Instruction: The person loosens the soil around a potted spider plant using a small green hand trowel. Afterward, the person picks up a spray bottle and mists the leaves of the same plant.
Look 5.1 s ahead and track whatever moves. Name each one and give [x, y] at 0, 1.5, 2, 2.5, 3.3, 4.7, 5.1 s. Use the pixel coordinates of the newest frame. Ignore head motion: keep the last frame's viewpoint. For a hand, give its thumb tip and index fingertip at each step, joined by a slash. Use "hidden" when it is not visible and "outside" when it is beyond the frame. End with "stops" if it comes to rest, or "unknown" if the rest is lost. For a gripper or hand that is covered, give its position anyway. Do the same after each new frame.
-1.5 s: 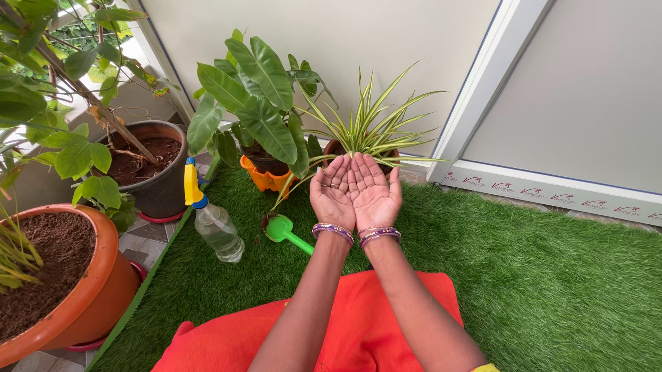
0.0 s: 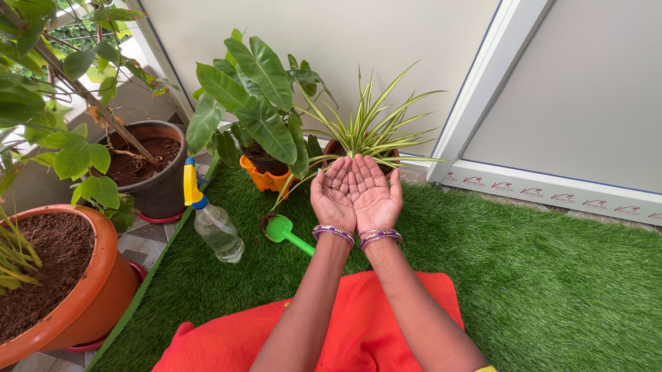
small green hand trowel: [288, 235] [288, 235] [288, 235] [290, 238] [284, 229] [366, 177] [362, 181]
left hand: [318, 171]/[339, 161] [284, 213]/[296, 204] [289, 233]/[295, 231] [305, 250]/[303, 248] [292, 239]/[292, 232] [317, 246]/[322, 239] [371, 211]/[370, 204]
right hand: [399, 170]/[368, 157] [311, 208]/[306, 202] [301, 235]/[302, 229] [309, 252]/[309, 238] [304, 247]/[312, 241] [391, 184]/[390, 184] [388, 199]/[385, 183]

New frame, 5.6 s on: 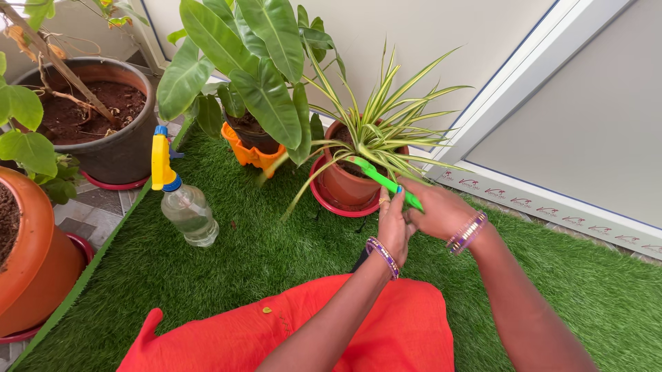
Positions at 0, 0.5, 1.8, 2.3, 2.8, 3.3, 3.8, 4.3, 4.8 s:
small green hand trowel: [385, 181] [393, 178] [367, 171] [360, 163] [366, 164] [379, 169] [397, 175] [409, 174] [409, 171]
left hand: [401, 189]/[392, 176] [404, 198]/[389, 173] [388, 195]/[376, 164] [377, 187]/[365, 156] [386, 190]/[369, 156] [402, 197]/[384, 161] [420, 207]/[399, 167] [435, 213]/[412, 167] [434, 218]/[408, 170]
right hand: [406, 212]/[397, 176] [409, 203]/[404, 182] [382, 189]/[383, 173] [370, 182]/[371, 166] [376, 180]/[376, 165] [394, 186]/[390, 170] [413, 195]/[407, 178] [437, 195]/[420, 179] [437, 196]/[417, 184]

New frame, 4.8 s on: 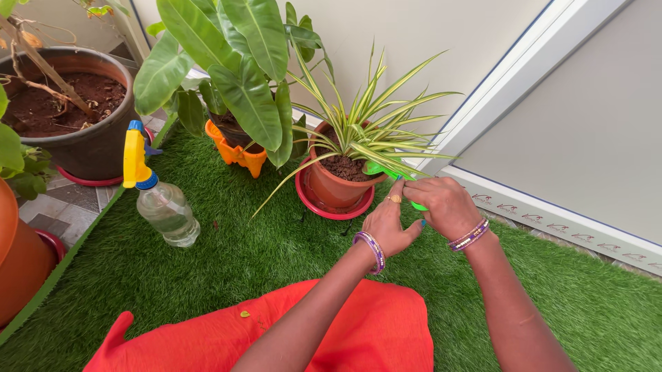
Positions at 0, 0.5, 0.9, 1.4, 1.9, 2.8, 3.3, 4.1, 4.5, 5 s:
small green hand trowel: [397, 178] [395, 175] [403, 171] [400, 170] [402, 165] [404, 173] [401, 180] [387, 194] [370, 191] [363, 187]
left hand: [421, 225]/[397, 176] [418, 224]/[392, 175] [425, 219]/[397, 168] [418, 217]/[393, 172] [417, 211]/[399, 164] [428, 215]/[399, 168] [417, 208]/[409, 172] [394, 214]/[400, 196] [379, 211]/[384, 194] [371, 210]/[377, 190]
right hand: [424, 204]/[404, 191] [417, 204]/[400, 187] [424, 197]/[407, 181] [416, 194]/[401, 177] [410, 182]/[410, 171] [414, 184]/[409, 170] [413, 197]/[418, 181] [408, 224]/[404, 207] [387, 217]/[388, 203] [382, 215]/[380, 200]

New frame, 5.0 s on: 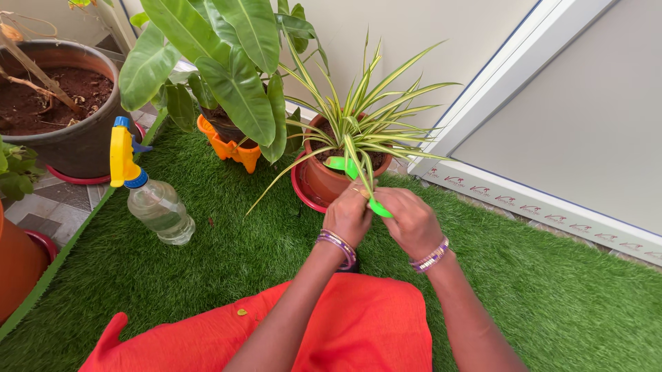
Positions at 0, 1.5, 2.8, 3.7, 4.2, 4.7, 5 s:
small green hand trowel: [359, 181] [341, 161] [345, 157] [345, 168] [354, 177] [370, 180] [369, 177]
left hand: [367, 204]/[373, 184] [349, 186]/[345, 161] [352, 179]/[349, 156] [356, 194]/[352, 168] [366, 203]/[360, 176] [384, 207]/[376, 180] [383, 201]/[376, 177]
right hand: [378, 209]/[376, 195] [348, 188]/[356, 173] [353, 177]/[360, 164] [363, 196]/[363, 179] [374, 204]/[373, 187] [391, 210]/[389, 192] [389, 203]/[388, 185]

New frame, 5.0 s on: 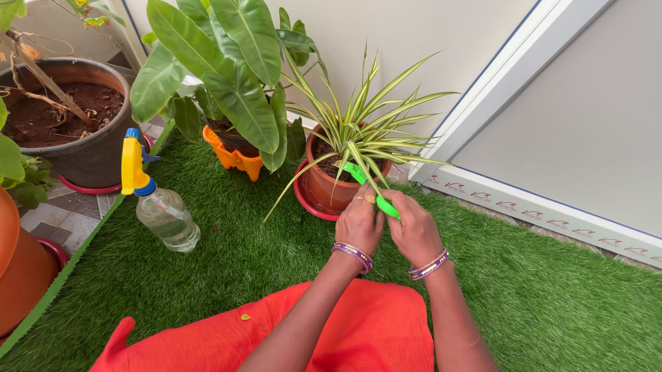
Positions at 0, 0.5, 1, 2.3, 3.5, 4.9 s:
small green hand trowel: [367, 185] [380, 187] [388, 184] [403, 173] [394, 180] [370, 185]
left hand: [382, 208]/[374, 185] [389, 208]/[383, 190] [400, 208]/[395, 188] [405, 197]/[400, 169] [400, 202]/[392, 175] [382, 204]/[377, 180]
right hand: [388, 210]/[385, 193] [398, 212]/[394, 194] [414, 211]/[398, 191] [430, 201]/[407, 180] [414, 208]/[399, 187] [390, 209]/[384, 189]

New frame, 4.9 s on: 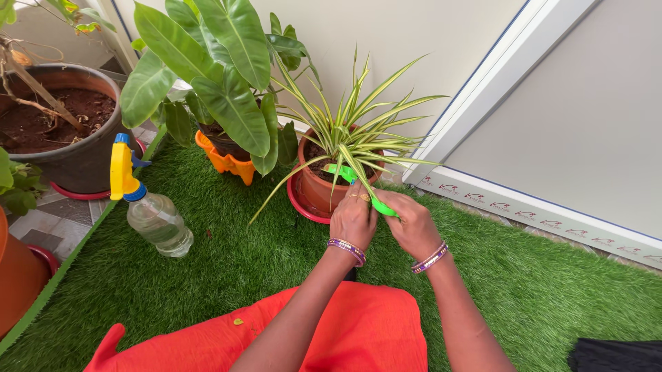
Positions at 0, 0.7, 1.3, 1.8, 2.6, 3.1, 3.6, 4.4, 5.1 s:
small green hand trowel: [361, 186] [341, 179] [336, 166] [343, 176] [349, 181] [363, 188] [380, 189] [382, 179] [388, 172]
left hand: [374, 204]/[368, 181] [352, 200]/[347, 177] [344, 189]/[341, 164] [355, 195]/[349, 173] [359, 199]/[354, 177] [374, 211]/[369, 188] [388, 212]/[382, 184] [388, 204]/[382, 176] [390, 195]/[385, 171]
right hand: [382, 210]/[375, 189] [360, 207]/[354, 190] [349, 197]/[341, 174] [365, 205]/[350, 186] [371, 208]/[361, 191] [385, 217]/[372, 198] [406, 218]/[386, 198] [406, 212]/[384, 189] [407, 201]/[386, 179]

